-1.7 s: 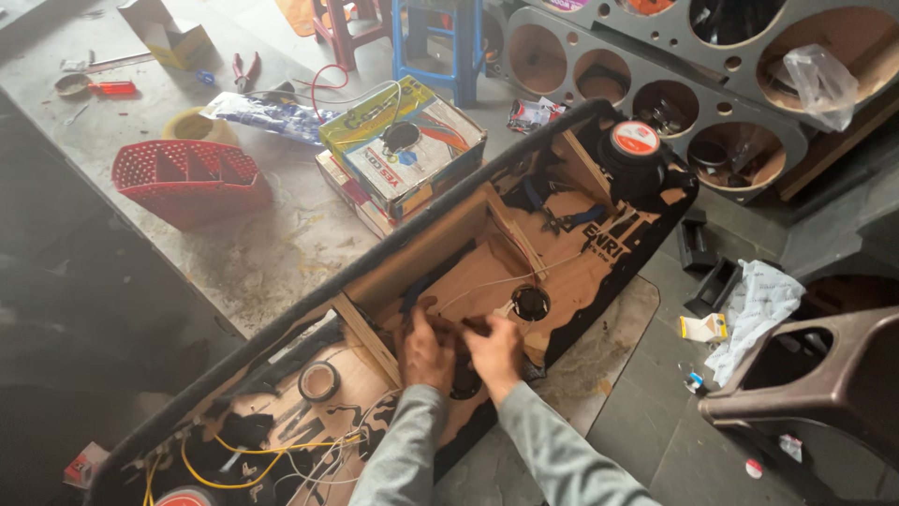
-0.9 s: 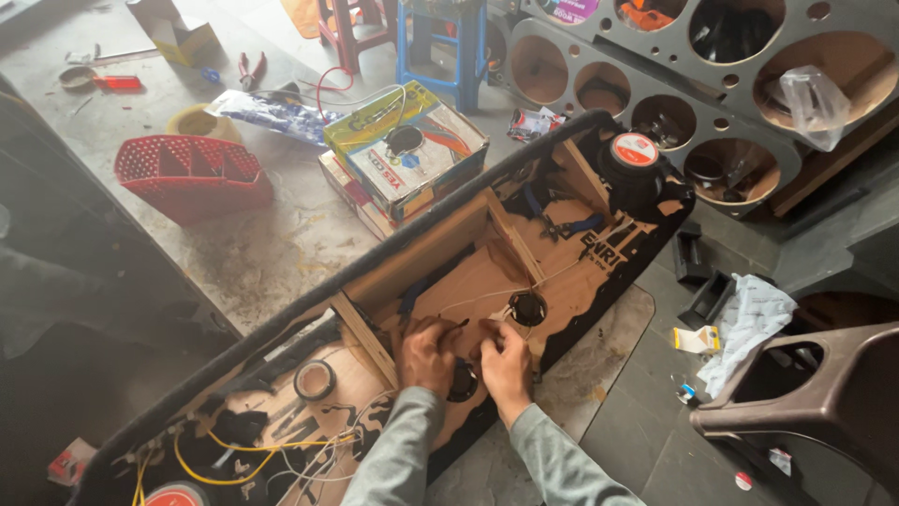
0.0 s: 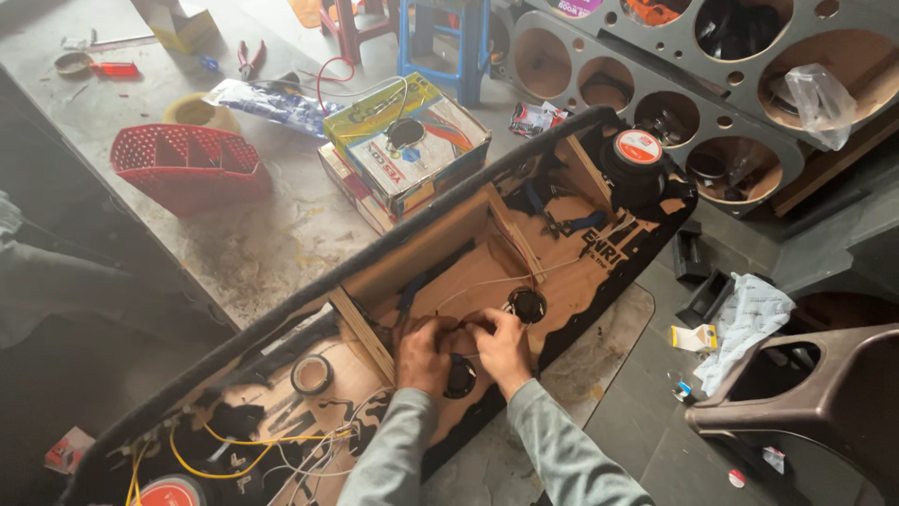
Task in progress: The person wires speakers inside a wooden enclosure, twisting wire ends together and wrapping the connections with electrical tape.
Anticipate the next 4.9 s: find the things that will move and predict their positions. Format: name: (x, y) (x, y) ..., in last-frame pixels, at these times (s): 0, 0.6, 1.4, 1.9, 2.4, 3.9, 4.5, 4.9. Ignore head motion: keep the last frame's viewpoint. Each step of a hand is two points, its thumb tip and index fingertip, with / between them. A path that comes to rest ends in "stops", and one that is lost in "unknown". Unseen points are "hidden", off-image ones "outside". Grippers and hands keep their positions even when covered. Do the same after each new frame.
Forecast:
black electrical tape roll: (310, 375) (310, 375) (310, 375) (310, 375) (310, 375) (376, 495) outside outside
left hand: (452, 333)/(450, 321) (455, 326)/(457, 323) (449, 333)/(445, 315) (455, 328)/(450, 325) (458, 323)/(452, 320) outside outside outside
right hand: (469, 327)/(466, 323) (474, 320)/(470, 310) (462, 324)/(462, 319) (472, 323)/(464, 316) (468, 321)/(463, 318) (407, 505)/(386, 482) outside outside

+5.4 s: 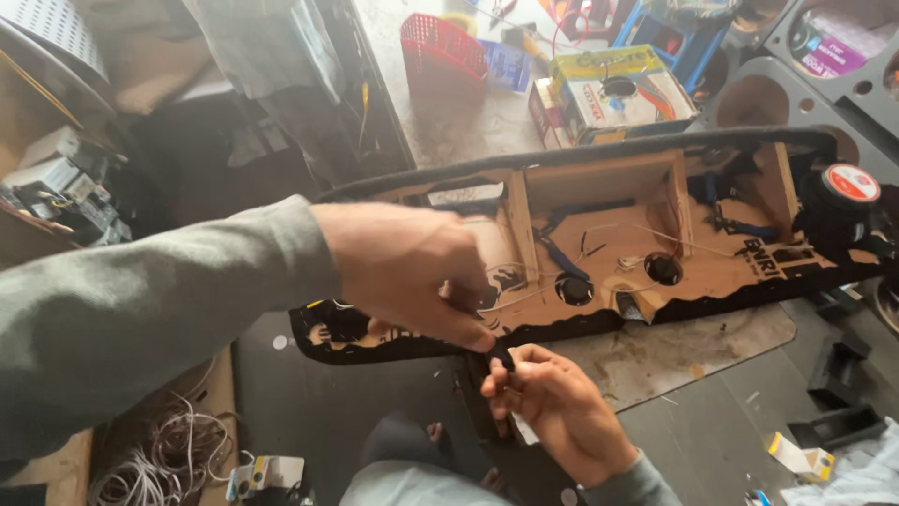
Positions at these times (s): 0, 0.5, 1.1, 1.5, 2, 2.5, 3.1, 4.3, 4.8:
black electrical tape roll: (478, 294) (416, 263) (441, 182) (409, 254) (445, 173) (445, 202) (444, 228) stops
strip of black tape: (501, 357) (478, 290) (449, 209) (493, 249) (555, 306) (505, 368) (499, 295) (490, 286) (495, 289)
grey-white speaker wire: (407, 320) (407, 320) (407, 320) (407, 320) (407, 320) (407, 320) (443, 311) stops
yellow wire: (410, 265) (410, 265) (410, 265) (410, 265) (410, 265) (395, 254) (379, 241) stops
left hand: (473, 337)/(421, 322) (457, 277)/(422, 253) (432, 211)/(426, 200) (402, 275)/(394, 267) (450, 191)/(439, 190) (476, 258)/(469, 255) (467, 286)/(480, 280) (465, 282)/(465, 268) (466, 278)/(471, 275)
right hand: (528, 366)/(517, 367) (451, 287)/(433, 237) (457, 227)/(450, 208) (447, 290)/(442, 277) (554, 323)/(545, 302) (509, 337)/(501, 336) (488, 296)/(495, 292) (479, 279)/(488, 277) (478, 282)/(487, 277)

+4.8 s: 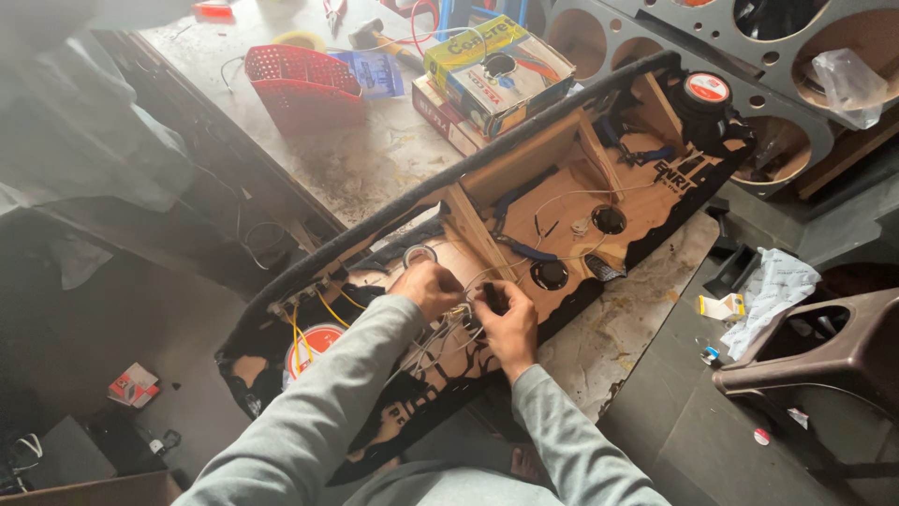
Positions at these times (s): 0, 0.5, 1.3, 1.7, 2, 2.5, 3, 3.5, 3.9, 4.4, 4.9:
strip of black tape: (493, 298) (483, 290) (501, 297) (497, 288) (506, 299) (538, 291) (487, 304) (472, 301) (473, 299) (470, 298) (476, 317)
grey-white speaker wire: (442, 335) (441, 334) (444, 332) (442, 333) (456, 351) (446, 352) (452, 354) (454, 360) (454, 360) (455, 363) (461, 366)
left hand: (457, 298)/(457, 292) (463, 297)/(458, 290) (468, 294)/(470, 282) (469, 290)/(470, 286) (463, 291)/(464, 290) (435, 310)/(438, 304) (447, 319)/(448, 311) (454, 318)/(454, 309) (453, 318)/(454, 309) (456, 318)/(449, 312) (455, 315)/(448, 313)
right hand: (474, 298)/(480, 290) (467, 297)/(472, 285) (485, 299)/(492, 292) (480, 293)/(487, 285) (492, 302)/(501, 295) (531, 294)/(531, 275) (488, 311)/(520, 247) (462, 306)/(498, 253) (457, 307)/(485, 264) (463, 308)/(488, 262) (481, 319)/(490, 270)

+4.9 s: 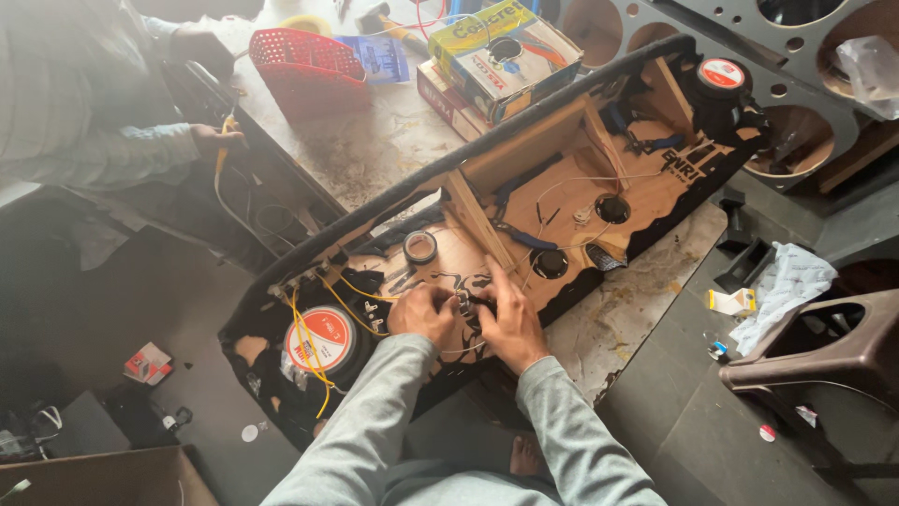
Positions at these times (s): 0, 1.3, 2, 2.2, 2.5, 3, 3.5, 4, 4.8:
grey-white speaker wire: (461, 350) (358, 385) (462, 342) (461, 351) stops
right hand: (483, 305)/(493, 256) (471, 309)/(490, 259) (479, 298)/(484, 242) (474, 300)/(474, 243) (474, 304)/(467, 245) (469, 302)/(469, 245) (467, 300)/(487, 278) (471, 301)/(480, 295) (472, 301)/(472, 291)

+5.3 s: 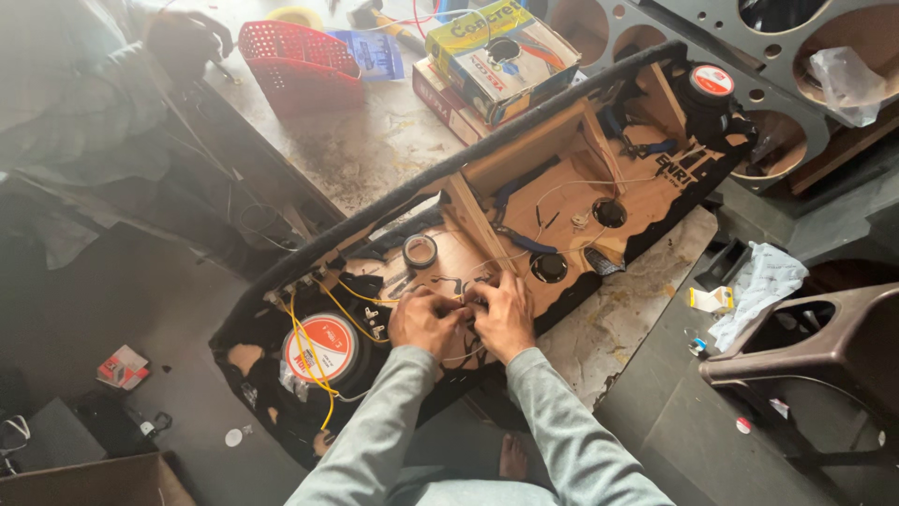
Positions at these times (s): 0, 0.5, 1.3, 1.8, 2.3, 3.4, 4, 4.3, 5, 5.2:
strip of black tape: (469, 306) (469, 308) (455, 303) (451, 303) (455, 307) (458, 302) (460, 308) (463, 303) (449, 297) (447, 305)
grey-white speaker wire: (457, 357) (370, 390) (370, 390) (447, 358) (451, 360) (451, 358) (375, 389) (375, 382) (368, 391) (445, 358)
left hand: (468, 313)/(456, 306) (463, 309)/(456, 307) (448, 313)/(448, 307) (447, 313)/(445, 298) (453, 318)/(447, 309) (451, 310)/(443, 303) (458, 304)/(449, 305) (454, 303)/(447, 302) (449, 319)/(438, 289) (447, 311)/(446, 288)

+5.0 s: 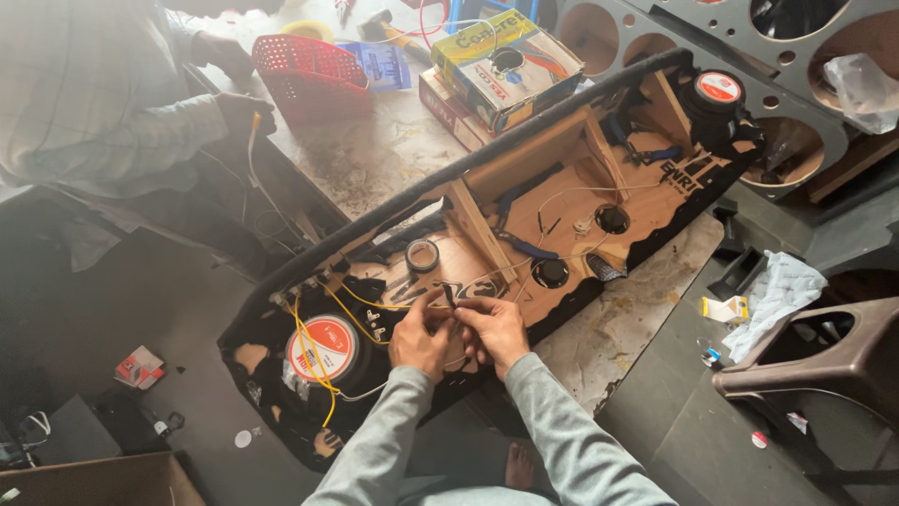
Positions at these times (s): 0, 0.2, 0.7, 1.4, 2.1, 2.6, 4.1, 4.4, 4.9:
grey-white speaker wire: (371, 391) (447, 359) (448, 365) (449, 363) (375, 391) (376, 387) (447, 359) (353, 397) (449, 362)
left hand: (451, 320)/(441, 291) (449, 313)/(448, 290) (458, 314)/(449, 310) (450, 307)/(448, 304) (462, 310)/(452, 306) stops

